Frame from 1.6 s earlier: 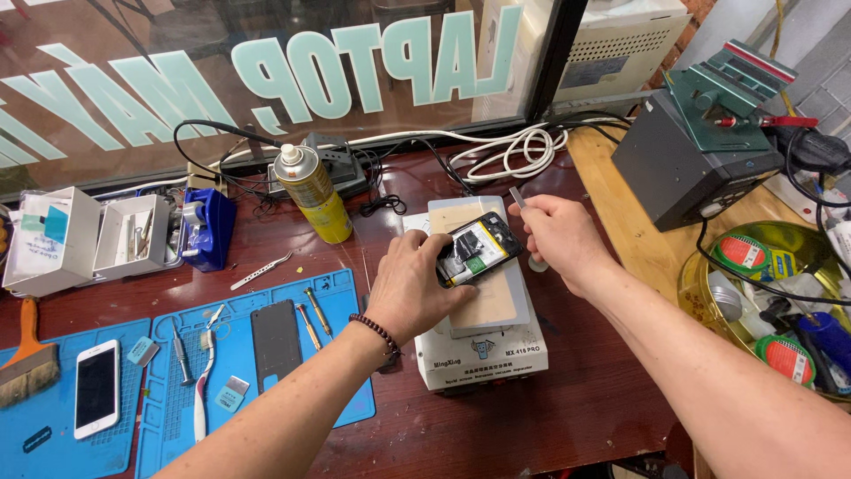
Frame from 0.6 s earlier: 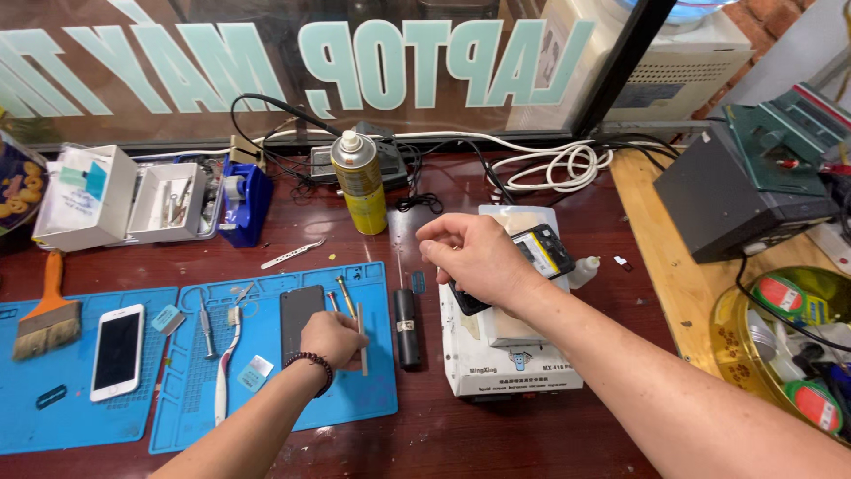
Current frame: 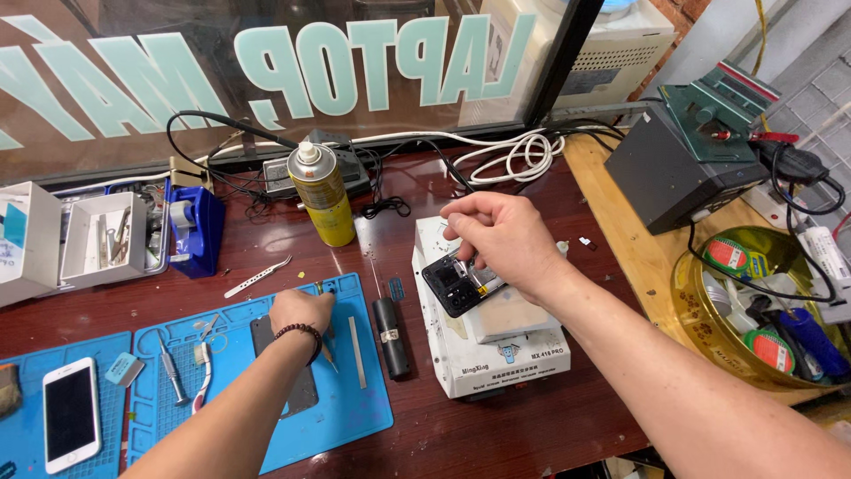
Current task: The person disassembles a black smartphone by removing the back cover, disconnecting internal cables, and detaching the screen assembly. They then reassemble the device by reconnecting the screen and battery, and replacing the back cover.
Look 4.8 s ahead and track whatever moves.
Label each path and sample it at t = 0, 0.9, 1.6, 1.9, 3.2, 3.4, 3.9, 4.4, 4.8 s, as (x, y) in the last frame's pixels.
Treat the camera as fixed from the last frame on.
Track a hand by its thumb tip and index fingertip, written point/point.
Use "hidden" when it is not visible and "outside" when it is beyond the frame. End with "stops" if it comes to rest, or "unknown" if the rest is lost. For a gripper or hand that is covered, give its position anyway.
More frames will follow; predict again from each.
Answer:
black smartphone: (468, 278) (468, 278) (468, 278) (468, 278) (504, 247) (496, 255) stops
gold precision screwdriver: hidden hidden hidden hidden (556, 230) (541, 229) (539, 234) (567, 212) (566, 223)
gold precision screwdriver: (322, 294) (436, 229) (335, 333) hidden (354, 334) stops
left hand: (329, 296)/(315, 300) (428, 212)/(427, 221) (338, 329)/(326, 330) (391, 237)/(385, 239) (512, 284)/(477, 245) (510, 292)/(472, 251) (511, 298)/(466, 261) stops
right hand: (455, 221)/(443, 216) (597, 218)/(604, 230) (544, 308)/(548, 306) (544, 314)/(548, 305) (541, 248)/(550, 256) (534, 252)/(544, 259) (533, 250)/(534, 260) (559, 203)/(554, 214) (560, 214)/(557, 191)

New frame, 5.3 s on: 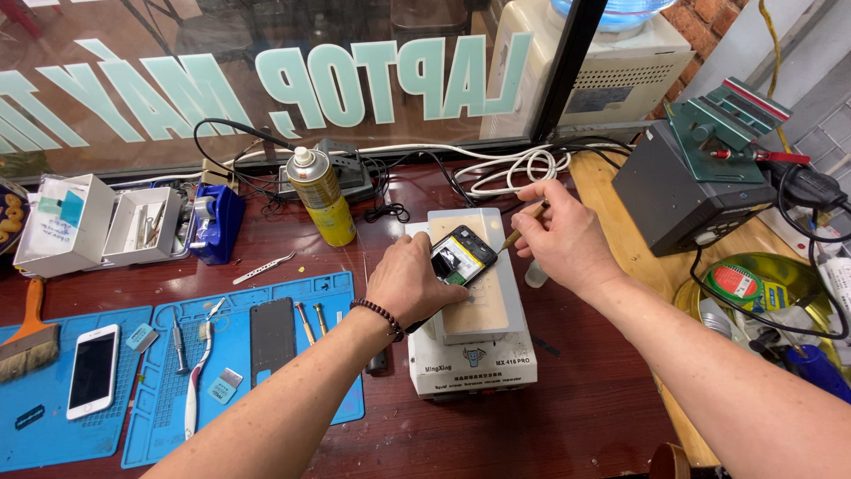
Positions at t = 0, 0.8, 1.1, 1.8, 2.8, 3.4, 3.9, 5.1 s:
black smartphone: (456, 259) (456, 261) (455, 261) (455, 262) (455, 261) (456, 259) (445, 244) (452, 256)
gold precision screwdriver: (521, 229) (501, 247) (497, 246) (500, 243) (503, 243) (550, 239) (540, 272) (604, 208)
left hand: (464, 299)/(428, 263) (465, 301)/(426, 260) (464, 301)/(425, 260) (464, 301)/(427, 257) (464, 300)/(426, 258) (460, 294)/(425, 260) (450, 269)/(412, 250) (583, 235)/(578, 246)
right hand: (516, 216)/(521, 202) (495, 225)/(510, 229) (495, 232)/(484, 225) (493, 229)/(497, 221) (498, 225)/(489, 213) (555, 217)/(553, 208) (552, 251)/(547, 243) (625, 166)/(617, 165)

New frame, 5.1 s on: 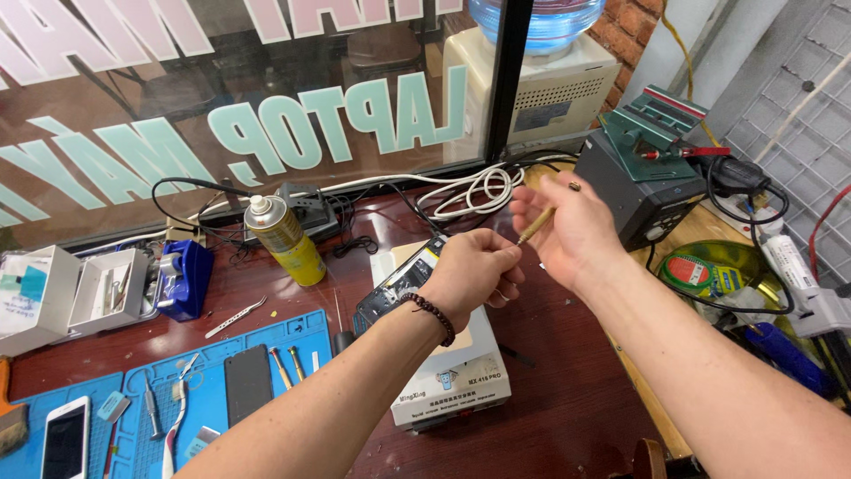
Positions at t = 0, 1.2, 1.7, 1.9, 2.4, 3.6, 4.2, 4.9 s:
black smartphone: (403, 285) (433, 272) (425, 274) (426, 273) (427, 272) (428, 272) (430, 270) (413, 288)
gold precision screwdriver: (537, 222) (499, 231) (484, 237) (486, 236) (487, 237) (472, 225) (472, 230) (477, 230)
left hand: (520, 250)/(518, 260) (437, 297)/(415, 269) (432, 310)/(398, 288) (431, 311)/(398, 288) (431, 311)/(398, 287) (430, 312)/(399, 286) (435, 290)/(409, 268) (337, 287)/(340, 281)
right hand: (550, 181)/(545, 181) (493, 227)/(505, 204) (477, 232)/(485, 210) (481, 229)/(485, 208) (479, 230)/(486, 209) (463, 235)/(455, 216) (468, 226)/(467, 206) (479, 215)/(490, 189)

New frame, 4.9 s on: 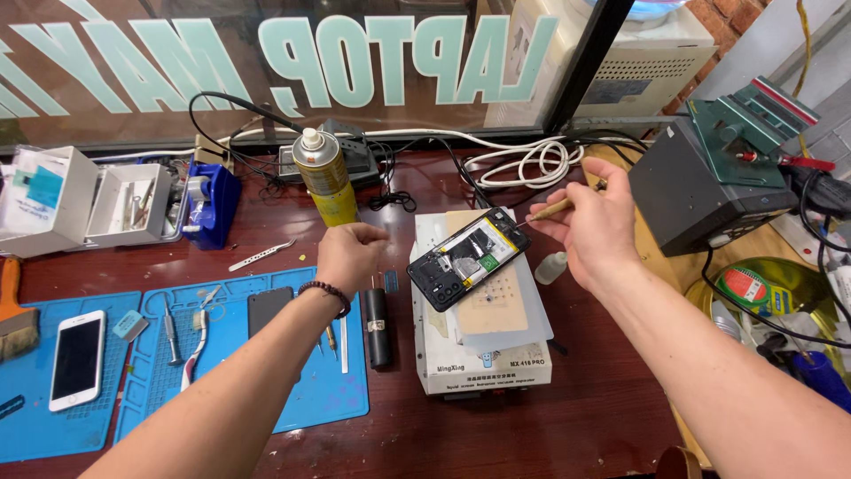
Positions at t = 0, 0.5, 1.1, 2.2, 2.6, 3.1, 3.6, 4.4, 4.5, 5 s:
black smartphone: (468, 258) (468, 258) (468, 258) (496, 206) (518, 192) (519, 190) (509, 214) (505, 223) stops
gold precision screwdriver: (556, 208) (579, 231) (578, 320) (577, 330) stops
beige and translucent silicone mat: (489, 293) (489, 293) (489, 293) (489, 293) (489, 272) (488, 274) (490, 279) stops
left hand: (384, 243)/(387, 237) (434, 237)/(436, 237) (418, 224)/(420, 229) (410, 195)/(443, 220) (455, 275)/(448, 279) (456, 268)/(442, 270) (462, 232)/(461, 231) (456, 228)/(454, 225) (455, 224)/(450, 222) (455, 214)/(446, 218)
right hand: (568, 192)/(581, 163) (590, 210)/(606, 191) (563, 310)/(573, 284) (560, 221)/(561, 201) (580, 219)/(579, 209) (570, 222)/(564, 217) (545, 244)/(526, 249) (536, 249)/(521, 254) stops

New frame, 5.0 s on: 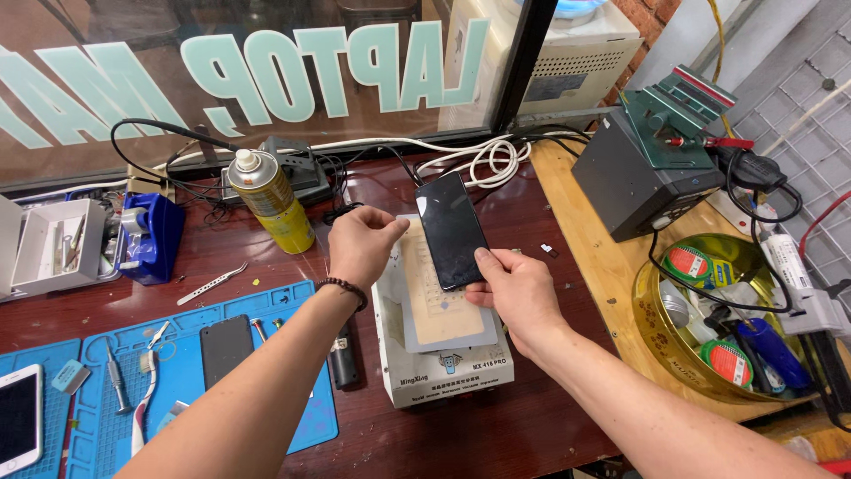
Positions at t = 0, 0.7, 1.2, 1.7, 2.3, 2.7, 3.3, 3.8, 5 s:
black smartphone: (452, 230) (451, 232) (451, 230) (412, 218) (427, 236) (442, 260) (438, 262) (441, 196) (429, 256)
left hand: (402, 224)/(394, 228) (377, 225)/(375, 233) (386, 240)/(383, 242) (403, 192)/(368, 163) (462, 235)/(433, 183) (458, 237)/(447, 214) (463, 263)/(433, 219) (454, 235)/(403, 146) (305, 339)/(298, 326)
right hand: (479, 251)/(466, 259) (478, 253)/(469, 259) (477, 249)/(465, 260) (435, 277)/(443, 252) (459, 200)/(440, 176) (457, 215)/(440, 171) (456, 234)/(434, 179) (482, 195)/(470, 181) (453, 270)/(446, 258)

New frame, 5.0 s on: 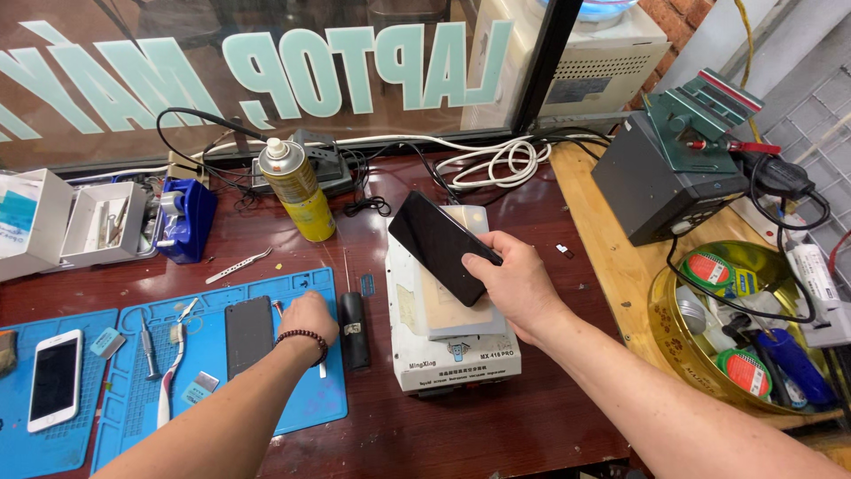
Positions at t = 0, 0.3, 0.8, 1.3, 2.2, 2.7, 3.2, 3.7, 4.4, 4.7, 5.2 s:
black smartphone: (443, 246) (444, 246) (450, 245) (452, 239) (462, 235) (446, 200) (461, 211) (465, 218) (487, 210) (480, 254) (472, 251)
flat metal pry tool: (322, 366) (322, 366) (317, 339) (442, 202) (527, 128) (545, 125) (569, 135) (580, 164) (635, 172) (605, 202) (585, 217)
left hand: (322, 322)/(316, 309) (335, 313)/(316, 296) (315, 300)/(301, 296) (425, 196)/(421, 189) (430, 184)/(426, 178) (478, 193)/(424, 127) (471, 188)/(469, 182) (482, 199)/(479, 180) (482, 225)/(470, 202) (482, 265)/(483, 248) (460, 248)/(456, 228)
right hand: (464, 257)/(459, 247) (466, 257)/(462, 249) (471, 256)/(467, 246) (468, 232)/(456, 243) (521, 172)/(502, 176) (480, 148)/(479, 141) (507, 152)/(506, 148) (497, 173)/(500, 168) (536, 180)/(540, 181) (530, 207)/(529, 210) (521, 232)/(522, 232)

